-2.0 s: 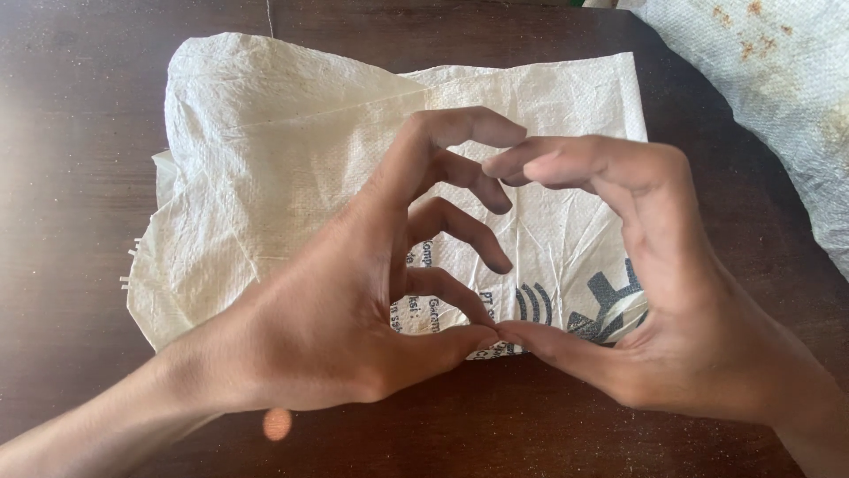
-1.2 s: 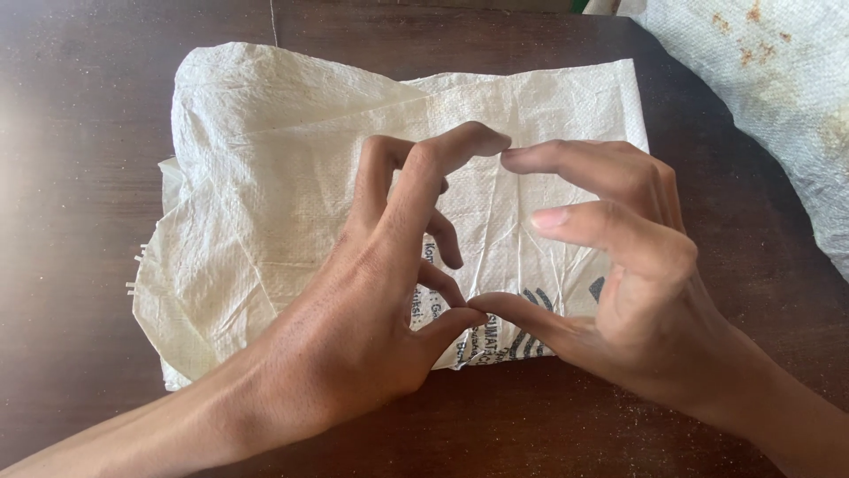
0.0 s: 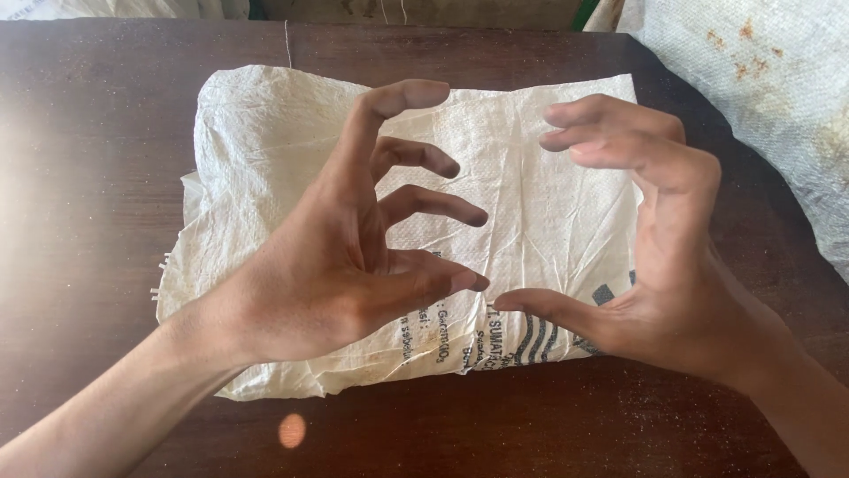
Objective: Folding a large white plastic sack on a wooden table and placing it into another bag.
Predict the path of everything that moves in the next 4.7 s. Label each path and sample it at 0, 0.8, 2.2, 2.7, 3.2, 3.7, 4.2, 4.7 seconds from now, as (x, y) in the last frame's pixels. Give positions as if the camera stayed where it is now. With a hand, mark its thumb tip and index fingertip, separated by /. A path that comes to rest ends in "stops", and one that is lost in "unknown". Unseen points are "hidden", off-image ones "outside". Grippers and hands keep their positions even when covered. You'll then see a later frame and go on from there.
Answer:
white woven plastic sack with gear logo: (414, 236) (414, 236) (414, 236) (414, 236) (414, 236) (414, 236) (414, 236) (427, 260)
left hand: (459, 281)/(439, 94) (495, 325)/(486, 117) (489, 320)/(508, 145) (476, 322)/(503, 152) (477, 339)/(492, 133) (479, 351)/(488, 156) (462, 265)/(426, 55) (425, 272)/(452, 189)
right hand: (505, 316)/(590, 160) (503, 330)/(564, 169) (488, 319)/(530, 193) (483, 322)/(530, 210) (489, 336)/(569, 215) (489, 357)/(555, 216) (530, 227)/(529, 147) (546, 290)/(521, 212)

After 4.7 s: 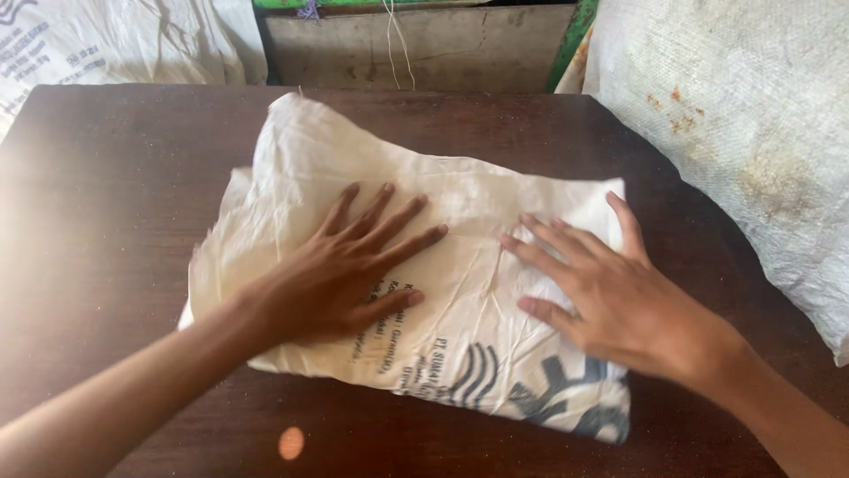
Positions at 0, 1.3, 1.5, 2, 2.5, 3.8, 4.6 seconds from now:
white woven plastic sack with gear logo: (418, 276) (439, 299) (432, 293) stops
left hand: (418, 289)/(438, 218) (434, 330)/(469, 258) (427, 302)/(453, 247) (388, 232)/(397, 203) (413, 269)/(431, 235) (432, 285)/(440, 226) (425, 332)/(405, 201)
right hand: (522, 302)/(499, 237) (590, 286)/(515, 268) (589, 303)/(524, 279) (590, 326)/(531, 301) (584, 333)/(538, 309) (549, 287)/(531, 232) (463, 320)/(439, 191)

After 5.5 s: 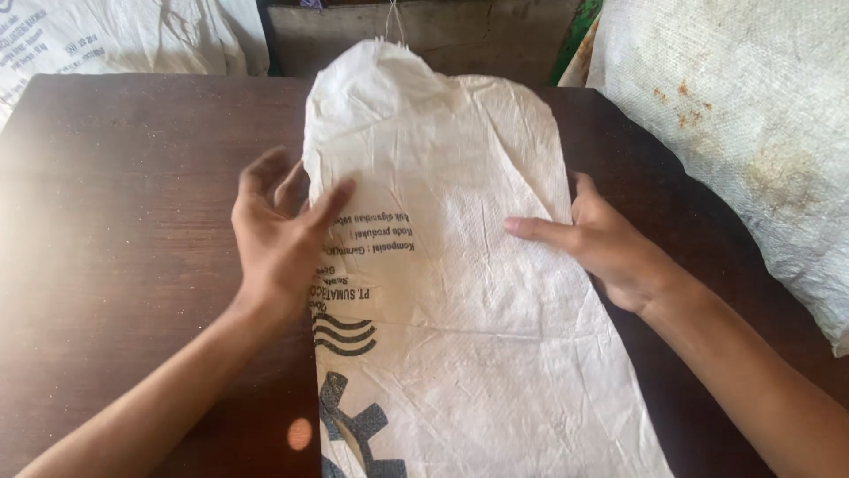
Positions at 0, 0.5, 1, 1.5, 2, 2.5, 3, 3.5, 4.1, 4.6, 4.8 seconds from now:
white woven plastic sack with gear logo: (454, 279) (477, 244) (450, 204) (470, 327) (494, 209) (497, 219) (484, 221) (481, 220) (472, 236) (472, 276) (467, 289)
left hand: (347, 191)/(288, 144) (386, 205)/(390, 196) (382, 111)/(397, 99) (379, 387)/(425, 297) (381, 250)/(355, 273) (441, 246)/(396, 161) (502, 265)/(507, 185) (500, 263)/(490, 181) (483, 263)/(463, 175) (458, 298)/(498, 231) (451, 283)/(491, 236)
right hand: (507, 230)/(573, 178) (550, 185)/(591, 117) (606, 195)/(632, 90) (575, 349)/(519, 311) (582, 301)/(579, 288) (570, 286)/(572, 298) (582, 264)/(567, 278) (505, 222)/(509, 144) (493, 236)/(493, 170) (482, 321)/(509, 226) (479, 331)/(516, 247)

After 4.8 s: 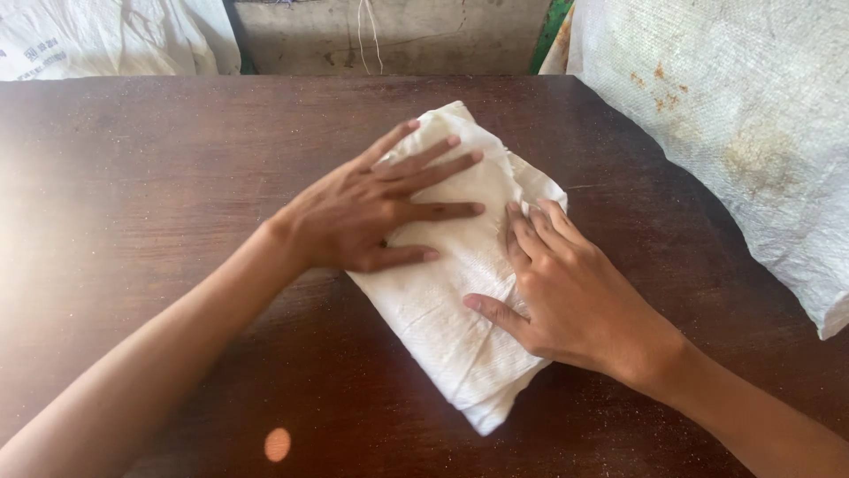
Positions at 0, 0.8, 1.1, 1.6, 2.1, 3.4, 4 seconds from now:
white woven plastic sack with gear logo: (458, 263) (470, 269) (469, 277) (466, 279) (466, 279) (471, 272) (481, 226)
left hand: (442, 257)/(480, 209) (463, 263)/(470, 171) (458, 258)/(466, 172) (502, 275)/(469, 175) (503, 280)/(473, 175) (504, 272)/(446, 172) (457, 184)/(368, 76)
right hand: (472, 305)/(506, 220) (506, 240)/(512, 157) (499, 253)/(497, 167) (512, 220)/(513, 174) (527, 194)/(555, 148) (520, 226)/(559, 153) (542, 223)/(539, 187)

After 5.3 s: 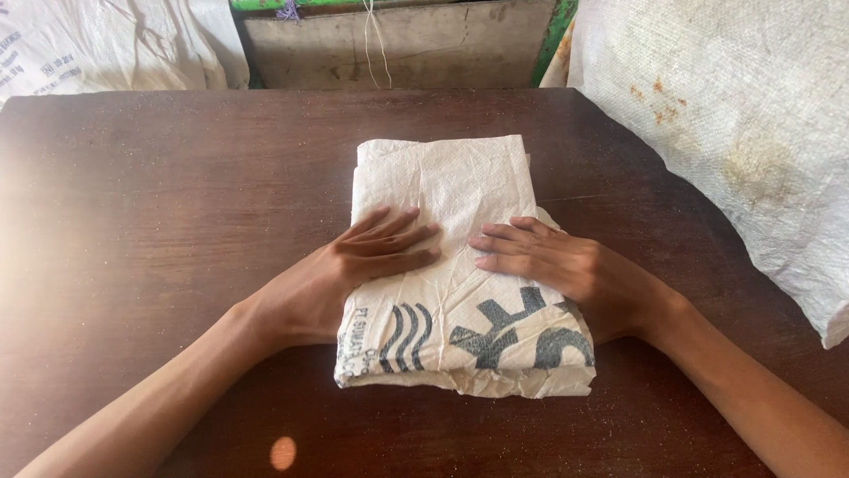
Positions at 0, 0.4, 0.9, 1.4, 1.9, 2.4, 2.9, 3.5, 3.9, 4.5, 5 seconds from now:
white woven plastic sack with gear logo: (458, 266) (453, 262) (455, 263) (459, 260) (454, 274) (451, 275) (454, 268) (441, 252) (446, 269) (459, 268) (525, 120)
left hand: (407, 335)/(437, 253) (406, 328)/(439, 258) (403, 325)/(435, 258) (401, 317)/(430, 265) (396, 299)/(437, 264) (399, 305)/(434, 256) (398, 308)/(419, 244) (398, 294)/(413, 237) (394, 298)/(435, 264) (412, 320)/(443, 291) (396, 221)/(365, 77)
right hand: (518, 298)/(482, 262) (507, 299)/(479, 265) (505, 296)/(479, 263) (506, 301)/(489, 265) (598, 269)/(518, 197) (554, 287)/(497, 209) (538, 236)/(523, 185) (531, 270)/(528, 192) (534, 236)/(529, 220) (519, 264)/(521, 237) (581, 203)/(568, 182)

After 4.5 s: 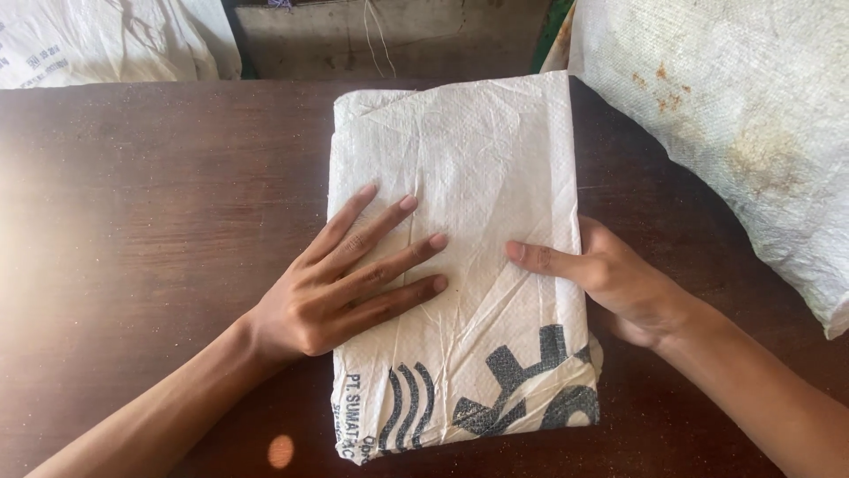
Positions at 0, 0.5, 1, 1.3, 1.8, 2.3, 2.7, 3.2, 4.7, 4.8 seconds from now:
white woven plastic sack with gear logo: (458, 263) (524, 109) (473, 303) (478, 288) (490, 197) (492, 190) (486, 195) (483, 197) (474, 199) (474, 199)
left hand: (411, 317)/(441, 287) (392, 215)/(356, 65) (398, 313)/(456, 288) (402, 334)/(435, 287) (437, 187)/(426, 205) (495, 209)/(457, 102) (523, 277)/(542, 179) (526, 273)/(539, 178) (489, 221)/(500, 140) (489, 225)/(503, 138)
right hand: (520, 259)/(522, 231) (584, 195)/(570, 174) (532, 283)/(483, 273) (544, 311)/(503, 274) (564, 235)/(539, 234) (558, 222)/(536, 206) (564, 223)/(564, 179) (553, 185)/(571, 103) (481, 225)/(505, 142) (480, 224)/(506, 142)

